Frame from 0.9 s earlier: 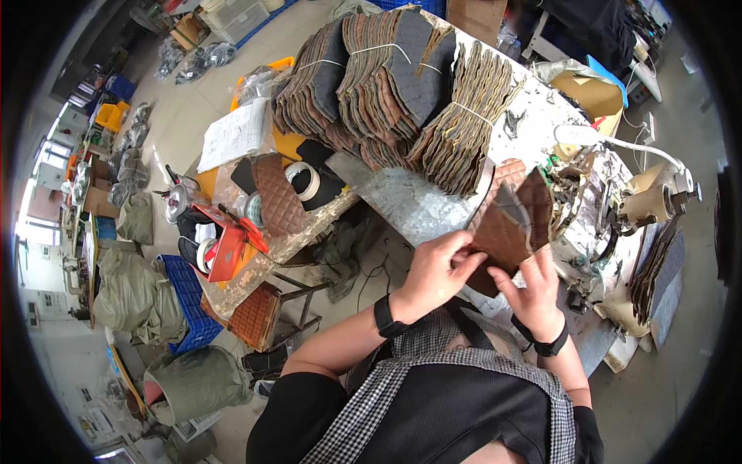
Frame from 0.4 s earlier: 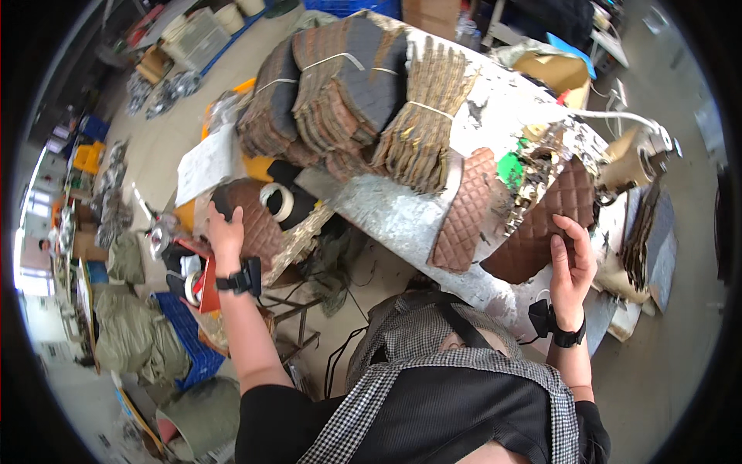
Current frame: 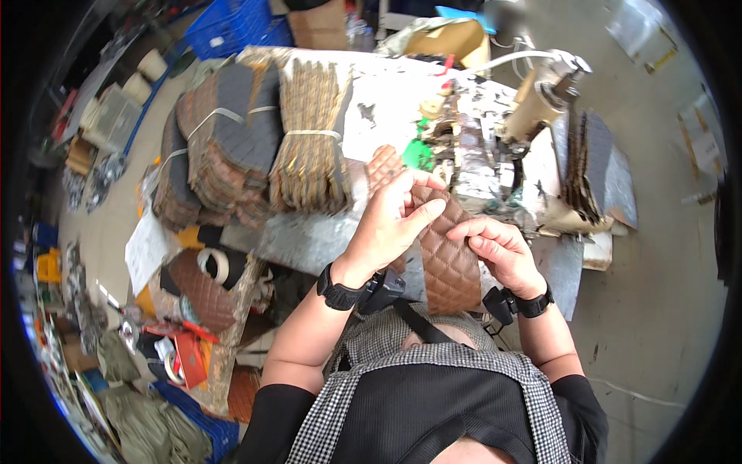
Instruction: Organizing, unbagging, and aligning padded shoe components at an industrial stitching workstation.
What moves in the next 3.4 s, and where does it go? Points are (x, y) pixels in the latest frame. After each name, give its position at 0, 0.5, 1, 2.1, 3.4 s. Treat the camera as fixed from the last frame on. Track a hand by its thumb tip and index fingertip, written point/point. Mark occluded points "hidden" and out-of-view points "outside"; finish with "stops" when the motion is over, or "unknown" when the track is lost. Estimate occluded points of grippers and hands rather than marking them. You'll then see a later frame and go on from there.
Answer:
brown quilted shoe piece: (448, 249) (503, 256) (541, 230) (599, 162) (599, 162)
brown quilted shoe piece: (384, 172) (384, 172) (384, 172) (385, 215) (473, 223)
left hand: (439, 211)/(436, 187) (471, 174)/(470, 162) (474, 189)/(473, 183) (386, 193)/(386, 179) (465, 235)/(463, 207)
right hand: (475, 241)/(459, 236) (507, 247)/(505, 232) (555, 215)/(538, 207) (619, 196)/(620, 189) (497, 203)/(495, 196)

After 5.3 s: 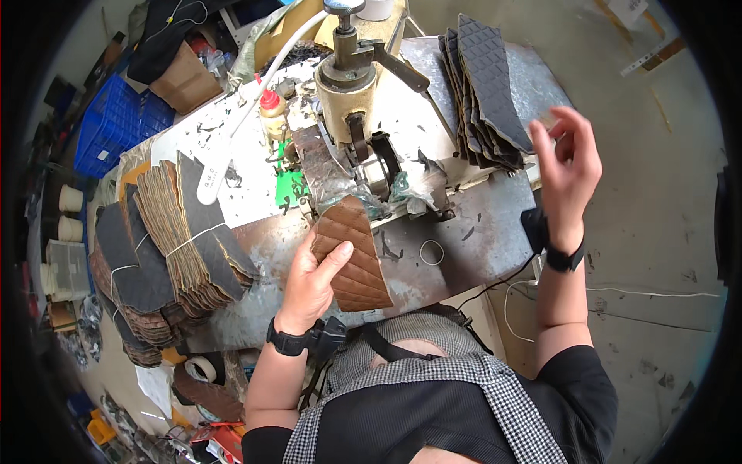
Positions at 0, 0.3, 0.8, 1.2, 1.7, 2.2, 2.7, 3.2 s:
brown quilted shoe piece: (352, 255) (364, 263) (355, 252) (357, 260) (358, 232) (492, 71) (489, 117) (480, 208)
stack of dark quilted shoe pieces: (480, 97) (480, 97) (480, 97) (480, 97) (480, 97) (480, 97) (478, 122) (486, 175)
left hand: (343, 245)/(345, 219) (343, 225)/(362, 206) (329, 219)/(315, 207) (345, 253)/(332, 233) (347, 215)/(339, 204) (469, 108)/(444, 101) (492, 114)/(475, 106) (495, 206)/(469, 151)
right hand: (520, 138)/(538, 119) (397, 268)/(374, 250) (374, 240)/(357, 224) (371, 234)/(357, 217) (392, 218)/(385, 200) (504, 111)/(510, 111) (497, 139)/(489, 130) (496, 224)/(490, 176)

